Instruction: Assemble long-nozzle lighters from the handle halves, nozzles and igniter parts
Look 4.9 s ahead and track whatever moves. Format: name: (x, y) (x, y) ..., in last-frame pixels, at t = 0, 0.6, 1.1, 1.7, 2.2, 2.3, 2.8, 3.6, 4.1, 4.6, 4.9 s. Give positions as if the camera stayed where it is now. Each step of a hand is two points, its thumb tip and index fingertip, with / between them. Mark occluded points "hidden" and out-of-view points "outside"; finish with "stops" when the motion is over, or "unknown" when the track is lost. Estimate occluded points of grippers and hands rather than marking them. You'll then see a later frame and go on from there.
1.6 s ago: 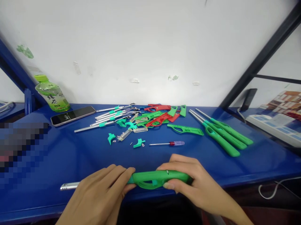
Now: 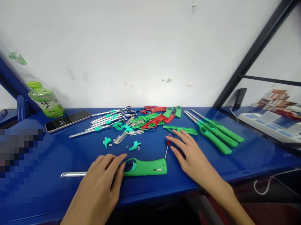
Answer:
green long-nozzle lighter: (122, 169) (113, 176) stops
small screwdriver with red and purple handle: (168, 143) (169, 144) (176, 129) (166, 138) (170, 134) (171, 133) (178, 132) (198, 137) (179, 151) (173, 151) (171, 151)
tiny screw: (127, 147) hidden hidden (133, 138) (134, 134) (134, 133) (140, 135) (157, 150) hidden hidden hidden
left hand: (123, 166)/(127, 156) (122, 144)/(123, 152) (121, 132)/(124, 131) (134, 133)/(135, 136) (136, 132)/(135, 133) (134, 132)/(134, 132) (142, 133)/(141, 135) (156, 150)/(158, 153) (161, 166)/(165, 170) (159, 169)/(163, 170) (156, 179)/(163, 175)
right hand: (172, 148)/(166, 139) (173, 144)/(172, 145) (182, 122)/(180, 129) (170, 132)/(170, 140) (174, 129)/(174, 136) (174, 128)/(174, 135) (186, 120)/(179, 131) (204, 120)/(208, 126) (167, 145)/(168, 150) (161, 152)/(160, 154) (162, 149)/(162, 156)

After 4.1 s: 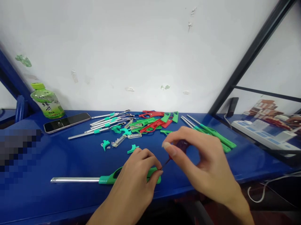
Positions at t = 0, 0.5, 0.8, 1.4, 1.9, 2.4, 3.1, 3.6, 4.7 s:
small screwdriver with red and purple handle: (174, 153) (169, 154) (167, 154) (162, 151) (160, 153) (162, 155) (166, 150) (163, 155) (165, 154)
left hand: (158, 169)/(161, 173) (156, 172)/(159, 174) (152, 182)/(159, 178) (151, 176)/(157, 170) (154, 163)/(156, 169) (157, 163)/(158, 168) (157, 161)/(156, 166) (157, 163)/(156, 168) (158, 161)/(162, 165)
right hand: (164, 147)/(165, 152) (158, 155)/(157, 156) (159, 152)/(159, 158) (162, 139)/(153, 138) (156, 144)/(159, 140) (158, 145)/(172, 150) (158, 147)/(168, 144) (159, 145)/(172, 148) (156, 148)/(170, 148)

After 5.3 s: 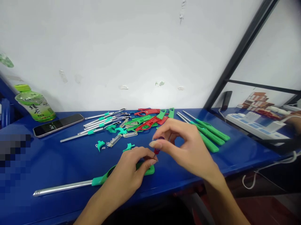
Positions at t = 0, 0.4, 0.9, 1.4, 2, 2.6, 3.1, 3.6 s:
small screwdriver with red and purple handle: (157, 151) (157, 151) (156, 152) (158, 152) (158, 151) (166, 136) (157, 132) (150, 144)
left hand: (154, 159)/(156, 164) (154, 159)/(156, 163) (154, 158)/(155, 165) (154, 157)/(157, 165) (154, 157)/(155, 163) (151, 156)/(152, 159) (140, 168)/(144, 157) (127, 173)/(135, 168)
right hand: (149, 141)/(151, 140) (149, 143)/(160, 145) (152, 140)/(157, 145) (157, 141)/(154, 148) (153, 144)/(148, 147) (163, 124)/(165, 125) (157, 127)/(158, 127) (150, 143)/(150, 140)

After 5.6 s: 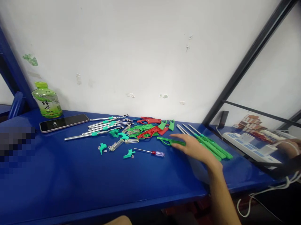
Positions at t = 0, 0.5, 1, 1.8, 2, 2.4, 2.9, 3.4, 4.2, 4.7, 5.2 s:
green handle half: (173, 142) (173, 142) (173, 142) (172, 142) (172, 142) (172, 142) (172, 139) (145, 166) (137, 181) stops
metal nozzle with teal collar and wires: (94, 134) (94, 134) (94, 134) (94, 134) (94, 134) (95, 137) (96, 130) (101, 132) (98, 187) (87, 196) (89, 189)
right hand: (174, 142)/(171, 136) (176, 144)/(173, 141) (176, 145)/(173, 140) (177, 145)/(173, 141) (177, 145)/(173, 141) (177, 145)/(173, 141) (178, 142)/(174, 135) (157, 171)/(152, 150) (149, 188)/(146, 154) (148, 187)/(144, 158) (148, 188)/(144, 161)

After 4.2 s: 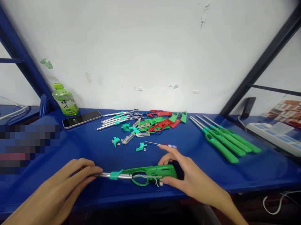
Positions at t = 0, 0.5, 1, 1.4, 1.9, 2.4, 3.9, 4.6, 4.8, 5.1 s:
metal nozzle with teal collar and wires: (114, 176) (106, 183) (106, 178) (109, 175) (110, 176) (110, 176) (110, 173) stops
left hand: (91, 177)/(101, 171) (95, 184)/(104, 168) (114, 181)/(119, 175) (118, 177)/(122, 171) (120, 180)/(123, 171) (121, 180)/(125, 171) (121, 176)/(125, 169) (120, 174)/(126, 167) stops
right hand: (163, 179)/(157, 147) (161, 178)/(156, 151) (161, 179)/(156, 153) (160, 179)/(155, 154) (161, 180)/(155, 166) (160, 178)/(155, 166) (156, 177)/(153, 173) stops

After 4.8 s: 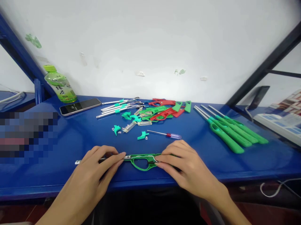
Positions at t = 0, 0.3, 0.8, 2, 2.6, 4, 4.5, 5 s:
teal plastic trigger: (143, 136) (143, 136) (143, 136) (143, 136) (143, 135) hidden (145, 162) (147, 161)
left hand: (121, 162)/(127, 154) (122, 162)/(126, 154) (122, 162)/(126, 156) (139, 154)/(143, 154) (139, 135)/(143, 132) unknown

